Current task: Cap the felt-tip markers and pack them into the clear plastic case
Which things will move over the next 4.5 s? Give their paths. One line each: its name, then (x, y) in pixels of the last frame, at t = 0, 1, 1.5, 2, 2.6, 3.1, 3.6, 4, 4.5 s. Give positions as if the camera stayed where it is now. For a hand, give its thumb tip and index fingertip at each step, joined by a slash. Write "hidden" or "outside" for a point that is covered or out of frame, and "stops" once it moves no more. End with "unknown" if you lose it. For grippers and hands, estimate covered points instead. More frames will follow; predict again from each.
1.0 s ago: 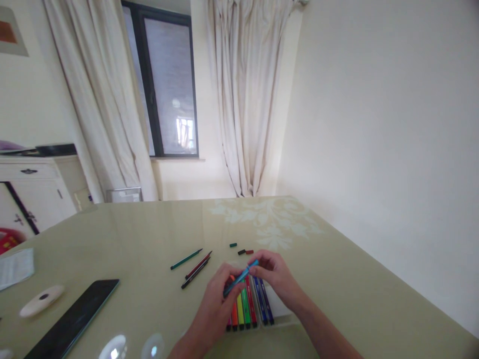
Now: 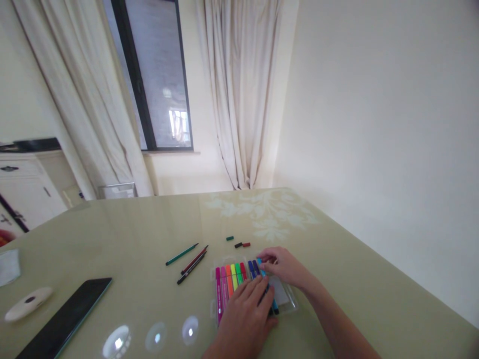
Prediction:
black marker: (191, 270) (191, 270) (191, 270) (201, 264) (227, 263) (229, 269) (267, 254) (275, 280) (268, 280)
black marker cap: (238, 245) (238, 245) (238, 245) (247, 244) (248, 253) (241, 263) (275, 232) (265, 253) (260, 257)
left hand: (276, 321)/(276, 286) (275, 314)/(277, 290) (242, 273)/(243, 274) (199, 264)/(197, 268) (224, 268)/(228, 266) (230, 270)/(237, 269) (267, 301)/(256, 267) (273, 313)/(261, 269) (273, 309)/(276, 283)
right hand: (261, 266)/(256, 260) (262, 267)/(259, 262) (243, 244)/(238, 246) (246, 246)/(240, 244) (248, 257)/(242, 252) (243, 266)/(241, 263) (272, 236)/(271, 228) (264, 254)/(258, 253) (261, 258)/(259, 255)

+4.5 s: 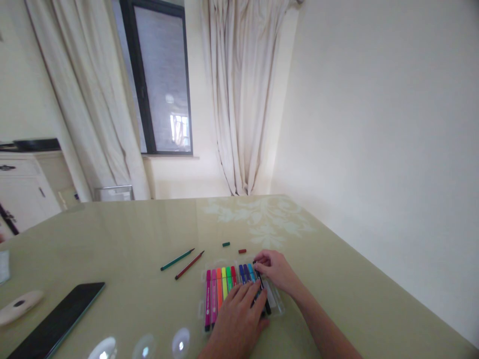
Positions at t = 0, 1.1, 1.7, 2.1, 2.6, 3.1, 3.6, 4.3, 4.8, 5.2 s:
reddish-brown marker: (189, 265) (197, 257) (220, 263) (223, 272) (257, 276) (265, 269) (272, 285) (268, 289) (270, 289) (274, 289)
reddish-brown marker cap: (242, 251) (241, 246) (246, 256) (243, 265) (256, 254) (263, 254) (261, 261) (258, 264) stops
dark green marker: (177, 259) (177, 259) (177, 259) (177, 259) (177, 259) (177, 259) (177, 259) (177, 259) (182, 259) (230, 260)
dark green marker cap: (226, 244) (226, 244) (226, 244) (226, 244) (226, 244) (226, 244) (226, 244) (226, 244) (226, 247) (262, 246)
left hand: (267, 317)/(270, 290) (194, 261)/(195, 263) (214, 268)/(219, 265) (222, 274)/(227, 270) (249, 287)/(252, 286) (257, 280)/(262, 280) (265, 317)/(271, 294) (269, 313)/(274, 292) (182, 257)/(182, 260) (228, 265)/(234, 263)
right hand: (256, 265)/(254, 262) (241, 247)/(238, 247) (243, 260)/(241, 256) (239, 268)/(238, 265) (253, 251)/(252, 252) (259, 245)/(262, 253) (256, 266)/(257, 263) (256, 261)/(256, 265) (228, 248)/(225, 248) (261, 250)/(259, 247)

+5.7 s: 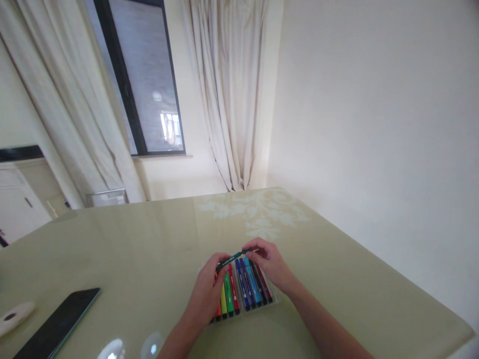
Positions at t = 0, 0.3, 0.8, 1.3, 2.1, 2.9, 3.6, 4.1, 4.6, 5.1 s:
clear plastic marker case: (237, 286) (237, 286) (237, 286) (237, 286) (237, 286) (237, 286) (231, 278) (228, 261) (231, 263) (230, 264)
dark green marker: (231, 259) (231, 263) (234, 266) (238, 263) (272, 271) (263, 278) (263, 271) hidden hidden hidden
dark green marker cap: (249, 250) (244, 257) (246, 260) (252, 250) (265, 250) (255, 257) (257, 252) hidden hidden hidden
left hand: (229, 264)/(233, 261) (231, 264)/(235, 262) (233, 268)/(237, 266) (236, 268)/(240, 262) (264, 303)/(272, 285) (264, 304)/(271, 285) (203, 249)/(200, 255) (237, 270)/(232, 246) (238, 270)/(239, 249) (238, 268)/(238, 249)
right hand: (246, 253)/(244, 251) (246, 259)/(243, 255) (246, 263)/(244, 258) (251, 253)/(249, 247) (263, 245)/(258, 244) (256, 258)/(254, 253) (257, 248)/(257, 251) (237, 261)/(238, 242) (241, 267)/(225, 260) (239, 270)/(225, 260)

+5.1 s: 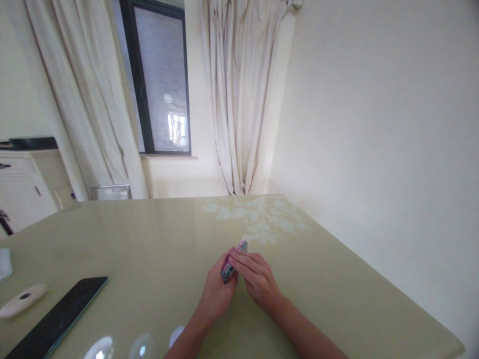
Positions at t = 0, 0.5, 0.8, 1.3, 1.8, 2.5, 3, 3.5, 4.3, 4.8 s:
clear plastic marker case: (234, 262) (235, 262) (234, 261) (234, 260) (235, 262) (234, 263) (233, 263) (234, 263) (276, 247) (296, 236)
left hand: (239, 268)/(239, 250) (239, 271)/(238, 249) (239, 269)/(237, 248) (239, 269)/(234, 247) (241, 269)/(239, 249) (239, 269)/(240, 249) (240, 270)/(239, 250) (240, 277)/(236, 249) (229, 275)/(236, 261) (237, 274)/(239, 278)
right hand: (240, 270)/(228, 259) (239, 275)/(227, 264) (240, 269)/(228, 262) (241, 270)/(229, 259) (241, 273)/(228, 262) (240, 273)/(227, 263) (249, 257)/(243, 246) (248, 254)/(244, 242) (268, 253)/(260, 237) (280, 236)/(276, 225)

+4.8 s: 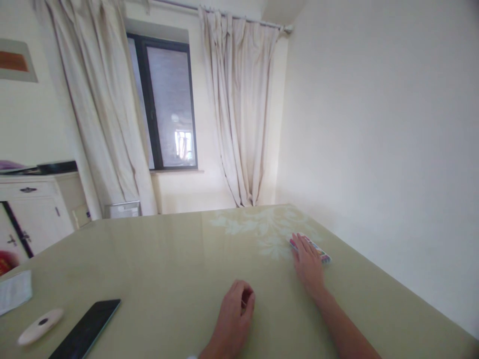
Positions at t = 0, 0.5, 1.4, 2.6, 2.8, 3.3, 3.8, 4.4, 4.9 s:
clear plastic marker case: (311, 250) (308, 250) (308, 250) (248, 273) (233, 278) (242, 279) (247, 284) (249, 281) (258, 291)
right hand: (293, 250)/(287, 238) (228, 311)/(221, 315) (236, 299)/(223, 308) (258, 265)/(262, 265) (250, 273)/(248, 271) (251, 278)/(243, 267) (254, 271)/(247, 270) (263, 258)/(259, 255) (277, 259)/(271, 251)

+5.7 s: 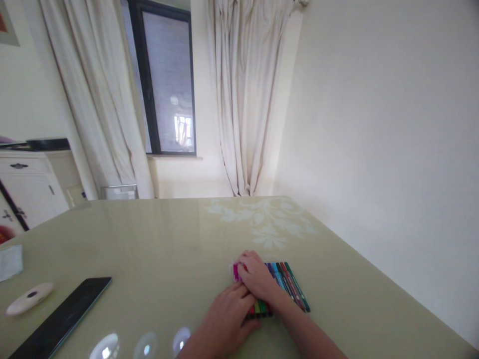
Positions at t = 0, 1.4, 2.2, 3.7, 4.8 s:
clear plastic marker case: (269, 288) (269, 284) (266, 280) stops
magenta and pink markers: (237, 273) (187, 263) (182, 274) (182, 274) (192, 253)
orange and yellow markers: (234, 273) (234, 273) (256, 285) (206, 260) (197, 257)
left hand: (259, 324)/(265, 303) (187, 263)/(184, 264) (256, 309)/(240, 261) (203, 267)/(208, 264) (194, 259)/(195, 252)
right hand: (242, 264)/(235, 272) (241, 261)/(242, 267) (253, 244)/(258, 259) (264, 242)/(259, 250) (250, 256)/(251, 262)

